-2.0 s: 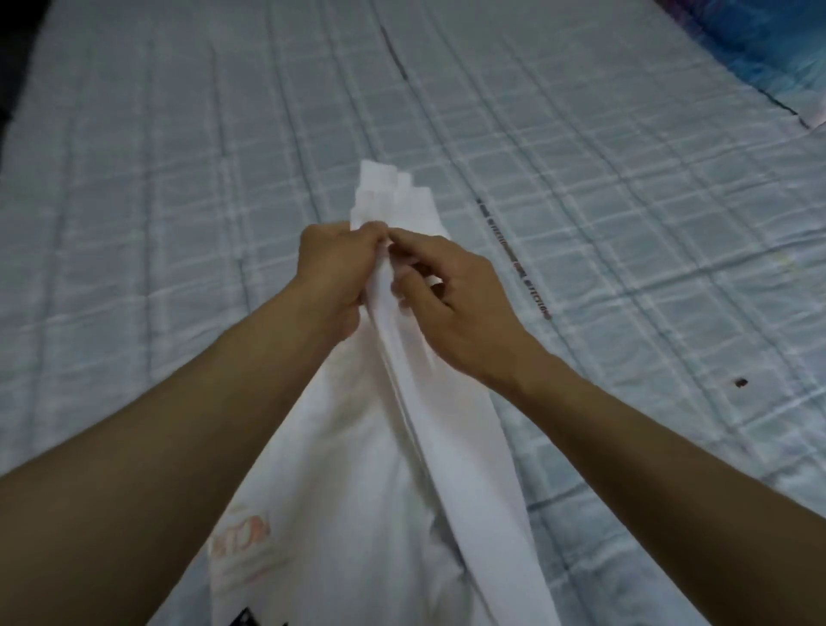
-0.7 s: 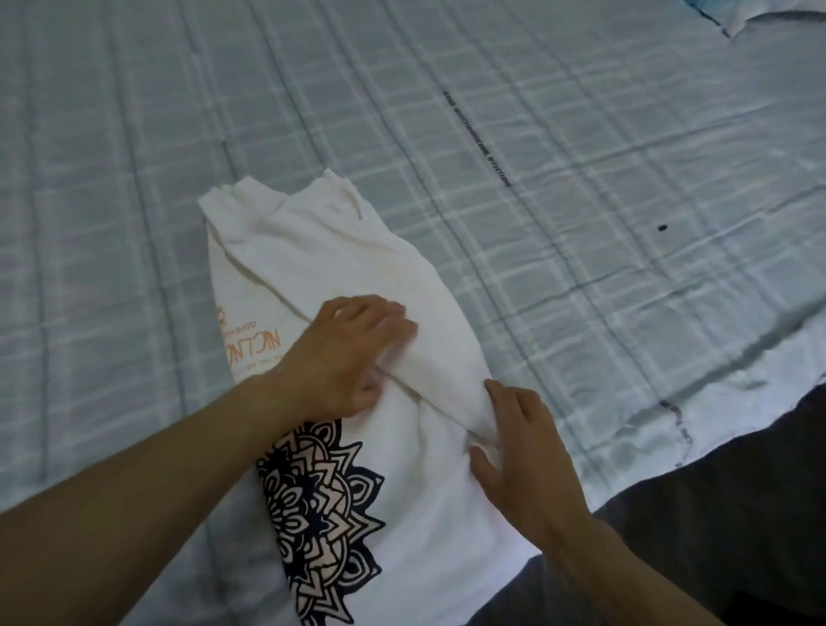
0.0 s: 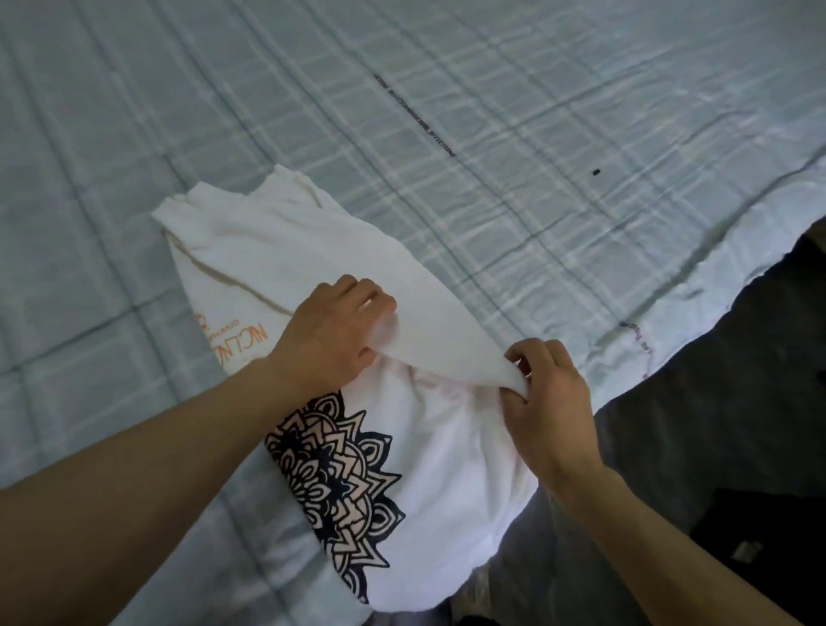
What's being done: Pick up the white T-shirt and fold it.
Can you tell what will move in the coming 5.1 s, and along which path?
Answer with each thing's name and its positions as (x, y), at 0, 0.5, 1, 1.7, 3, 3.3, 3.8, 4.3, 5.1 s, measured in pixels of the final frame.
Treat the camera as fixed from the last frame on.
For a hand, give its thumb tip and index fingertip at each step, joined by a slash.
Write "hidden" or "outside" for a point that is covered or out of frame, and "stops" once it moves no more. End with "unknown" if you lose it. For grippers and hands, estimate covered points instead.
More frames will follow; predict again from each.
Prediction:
white T-shirt with black mandala print: (361, 387) (353, 383) (341, 385) (345, 380) (358, 385) (345, 376) (330, 357) (338, 366) (356, 385)
left hand: (366, 348)/(379, 310) (313, 327)/(345, 315) (294, 364)/(327, 342) (321, 304)/(317, 256) (343, 298)/(338, 262) (335, 318)/(321, 270) (293, 298)/(274, 241) (298, 307)/(284, 254) (385, 590)/(412, 521)
right hand: (507, 385)/(507, 359) (504, 438)/(487, 409) (389, 520)/(386, 482) (463, 401)/(453, 373) (420, 394)/(428, 350) (382, 406)/(396, 343) (343, 358)/(356, 302) (340, 360)/(351, 301) (505, 528)/(449, 479)

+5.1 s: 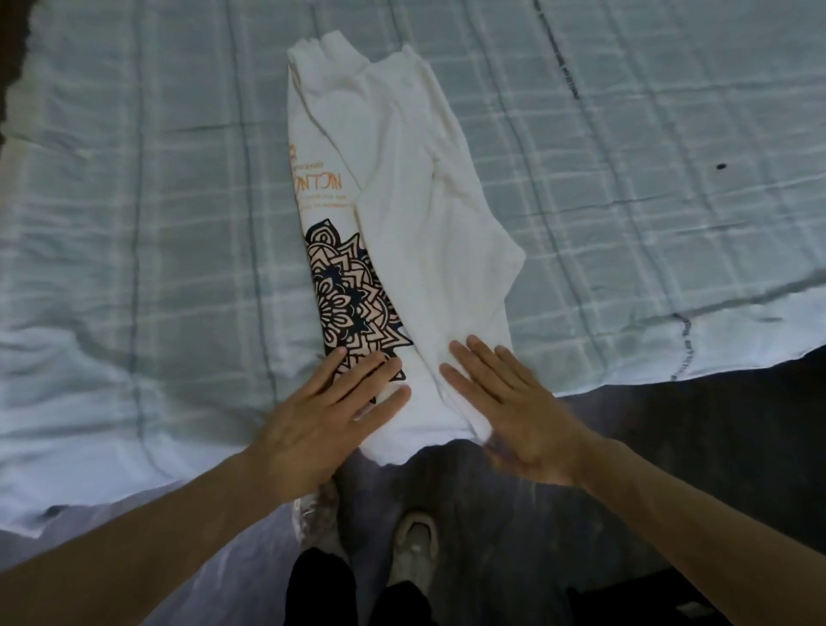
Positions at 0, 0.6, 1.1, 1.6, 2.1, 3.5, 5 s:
white T-shirt with black mandala print: (400, 252) (405, 260) (407, 265) (409, 198) (375, 93) (381, 144) (374, 118)
left hand: (356, 427)/(401, 384) (377, 418)/(389, 392) (373, 427)/(390, 405) (356, 270)/(376, 256) outside/(294, 65) (358, 90)/(345, 51) (315, 210)/(351, 169)
right hand: (477, 434)/(447, 365) (471, 438)/(457, 374) (482, 435)/(463, 377) (513, 269)/(492, 258) outside/(445, 46) (377, 112)/(374, 73) (442, 212)/(417, 164)

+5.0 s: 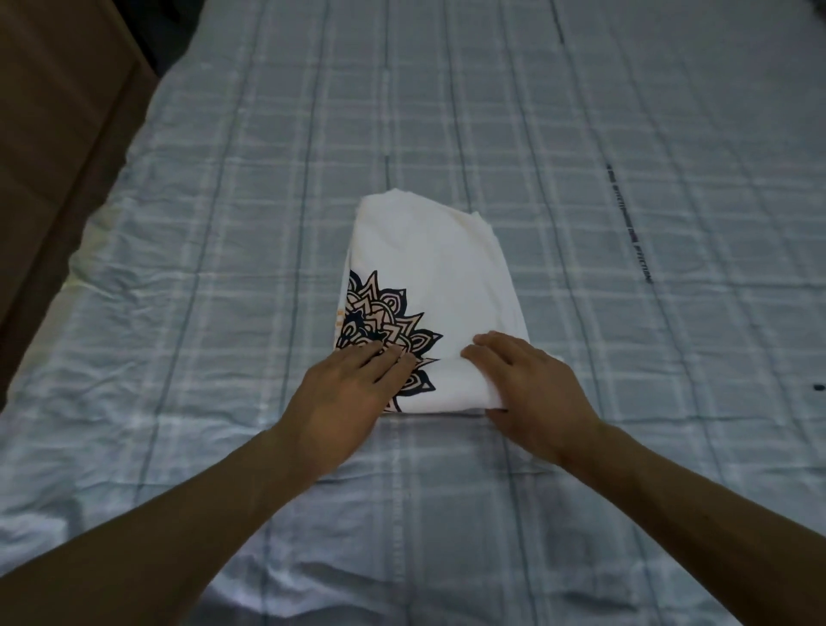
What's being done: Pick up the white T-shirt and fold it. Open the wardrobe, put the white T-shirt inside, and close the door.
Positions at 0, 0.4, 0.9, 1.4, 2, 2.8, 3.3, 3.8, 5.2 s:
white T-shirt with black mandala print: (432, 310) (433, 414) (446, 336) (442, 328) (433, 325) (437, 329) (438, 271) hidden hidden
left hand: (353, 399)/(399, 364) (364, 523)/(419, 480) (386, 288)/(381, 266) (418, 339)/(415, 293) (416, 328)/(414, 283) (376, 367)/(411, 303) (333, 316)/(397, 249) unknown
right hand: (492, 419)/(471, 362) (505, 547)/(462, 478) (494, 314)/(485, 277) (452, 333)/(456, 287) (449, 320)/(450, 277) (470, 394)/(461, 309) (501, 343)/(481, 257) unknown

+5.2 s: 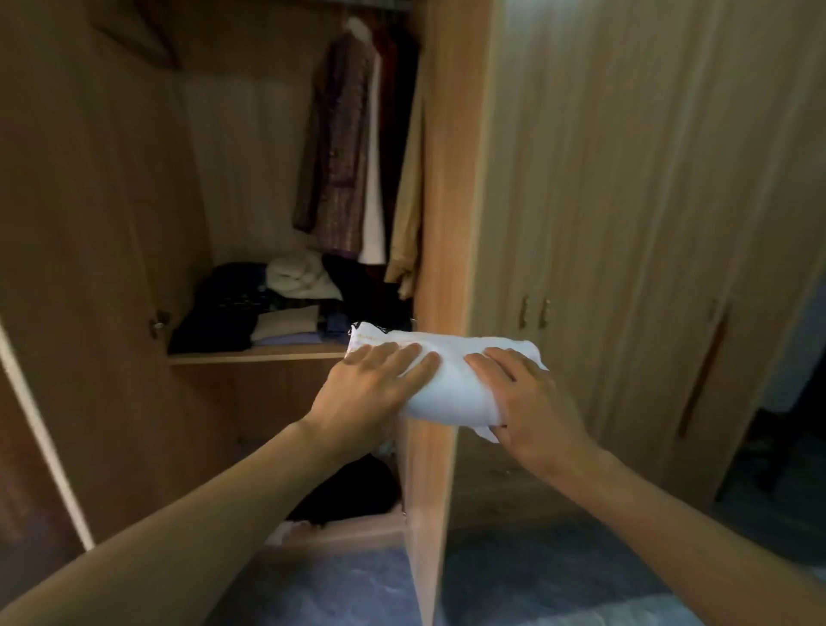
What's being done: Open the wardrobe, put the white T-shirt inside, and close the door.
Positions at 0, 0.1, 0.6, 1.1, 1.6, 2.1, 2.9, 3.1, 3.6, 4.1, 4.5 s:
white T-shirt with black mandala print: (445, 377) (382, 368) (220, 353) (225, 336) (258, 287) (265, 271) (282, 301) (283, 301) stops
left hand: (391, 400)/(421, 364) (332, 393)/(356, 357) (161, 383)/(190, 348) (178, 355)/(203, 330) (227, 289)/(246, 282) (240, 286)/(254, 265) (276, 310)/(277, 293) (281, 298)/(280, 284) (284, 304)/(287, 297) (277, 312)/(279, 299) (273, 309)/(275, 300)
right hand: (488, 430)/(478, 366) (425, 413)/(412, 352) (256, 393)/(244, 341) (253, 359)/(240, 324) (281, 309)/(271, 280) (283, 287)/(276, 264) (285, 302)/(291, 290) (285, 291)/(292, 281) (290, 300)/(297, 292) (290, 314)/(297, 298) (291, 309)/(295, 291)

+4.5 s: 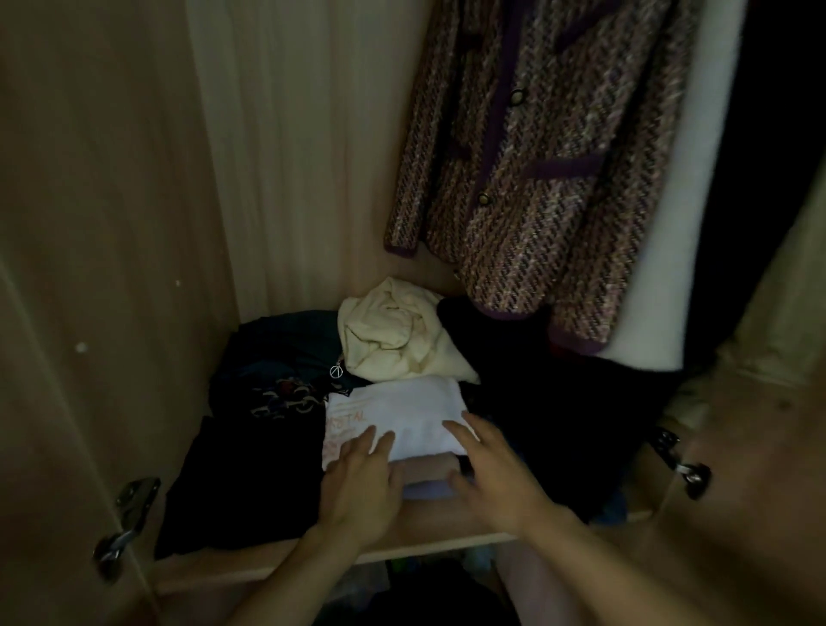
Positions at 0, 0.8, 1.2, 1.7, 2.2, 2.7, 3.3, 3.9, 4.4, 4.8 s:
wooden wardrobe door: (777, 503) (777, 503) (777, 503) (777, 503) outside outside (802, 261) (749, 282) (688, 280) (678, 273)
left hand: (399, 462)/(392, 427) outside/(502, 588) outside/(573, 581) outside outside outside outside (628, 577)/(616, 478) (557, 483)/(552, 401) (509, 458)/(490, 374)
right hand: (447, 469)/(445, 416) outside/(632, 560) outside unknown

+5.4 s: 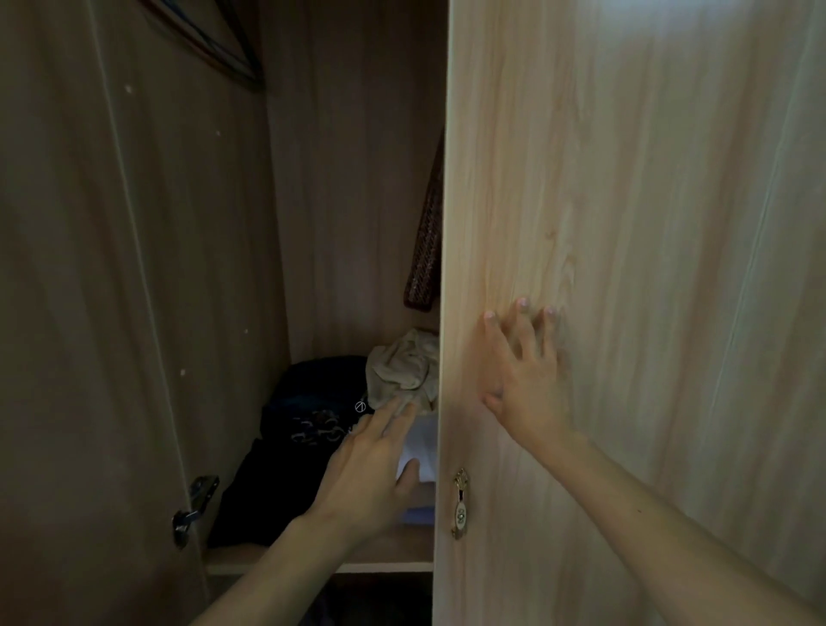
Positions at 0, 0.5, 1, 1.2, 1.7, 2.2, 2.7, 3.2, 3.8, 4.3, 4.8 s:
wooden wardrobe door: (77, 336) (77, 336) (77, 336) (77, 336) (77, 336) (54, 364) (174, 378) (260, 333) (281, 304) (285, 291) (275, 292)
left hand: (417, 450)/(410, 390) (388, 479)/(384, 414) (309, 550)/(306, 467) (232, 619)/(229, 514) outside unknown
right hand: (484, 399)/(496, 314) (458, 435)/(462, 391) (388, 486)/(389, 422) (343, 527)/(346, 452) outside/(109, 520) outside outside/(134, 506) (346, 537)/(332, 449) (411, 436)/(443, 365) (424, 401)/(495, 322) (423, 395)/(493, 310)

